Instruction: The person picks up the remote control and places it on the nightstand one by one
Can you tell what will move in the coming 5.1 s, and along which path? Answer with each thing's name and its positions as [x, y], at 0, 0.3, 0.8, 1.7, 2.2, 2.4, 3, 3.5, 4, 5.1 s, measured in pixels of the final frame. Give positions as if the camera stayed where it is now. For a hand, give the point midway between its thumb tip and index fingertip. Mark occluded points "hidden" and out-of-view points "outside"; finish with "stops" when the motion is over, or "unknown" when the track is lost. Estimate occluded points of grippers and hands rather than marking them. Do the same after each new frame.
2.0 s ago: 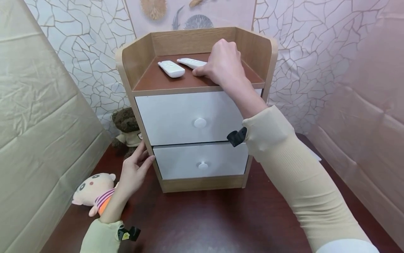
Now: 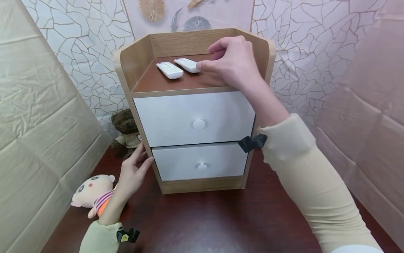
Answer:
black remote control: hidden hidden [296, 157] [296, 157] [296, 157] [296, 157] [296, 157] [295, 158] [294, 159] [302, 148]
right hand: [207, 60] [225, 59] [278, 74] [319, 127] [323, 148] [320, 152] [313, 160] [308, 165] [308, 166] [311, 153]

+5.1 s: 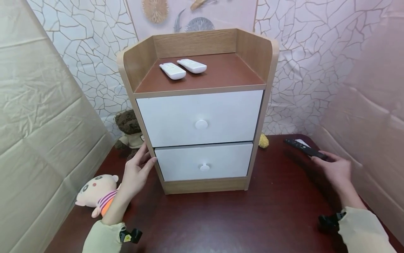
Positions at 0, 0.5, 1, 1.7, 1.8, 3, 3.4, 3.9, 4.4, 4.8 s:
black remote control: [306, 149] [301, 133] [304, 122] [327, 111] [330, 109] [313, 106] [285, 93] [260, 80] [245, 70] [229, 58]
right hand: [315, 154] [315, 139] [319, 131] [346, 124] [349, 123] [339, 123] [312, 107] [286, 92] [263, 79] [245, 67]

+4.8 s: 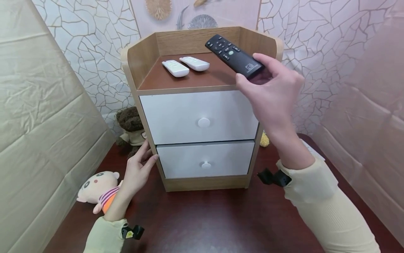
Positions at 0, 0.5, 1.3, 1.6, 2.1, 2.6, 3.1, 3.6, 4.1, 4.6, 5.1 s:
black remote control: [234, 56] [224, 51] [222, 55] [221, 57] [216, 58] [213, 58] [212, 59] [209, 59] stops
right hand: [249, 65] [236, 56] [232, 57] [231, 60] [228, 62] [226, 63] [226, 64] [221, 65] [220, 65] [227, 55] [290, 54]

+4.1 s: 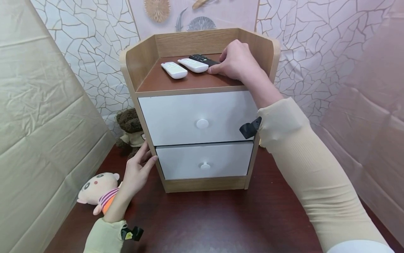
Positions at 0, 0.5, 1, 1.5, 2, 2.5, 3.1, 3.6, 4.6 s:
right hand: [218, 67] [224, 56] [286, 55] [332, 97] [334, 127] [328, 146] [322, 152] [320, 153] [317, 154]

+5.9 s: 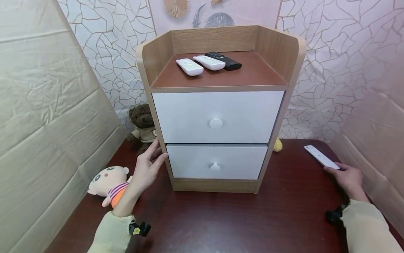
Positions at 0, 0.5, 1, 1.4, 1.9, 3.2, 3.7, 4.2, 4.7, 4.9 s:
slim white remote with red button: [321, 157] [320, 156] [325, 143] [335, 137] [339, 130] [344, 108] [348, 105] [338, 107] [307, 93] [294, 84]
right hand: [333, 165] [331, 162] [334, 151] [346, 147] [351, 143] [362, 126] [366, 124] [360, 125] [334, 111] [321, 101]

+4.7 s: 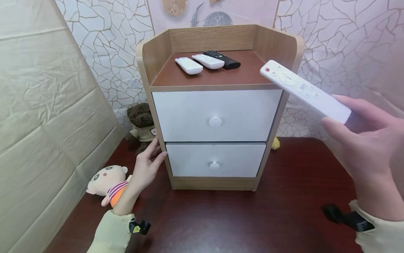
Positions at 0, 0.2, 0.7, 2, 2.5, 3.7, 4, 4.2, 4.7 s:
slim white remote with red button: [305, 91] [293, 83] [273, 62] [232, 34] [234, 39] [235, 54] stops
right hand: [331, 109] [319, 100] [293, 77] [248, 42] [246, 44] [249, 61] stops

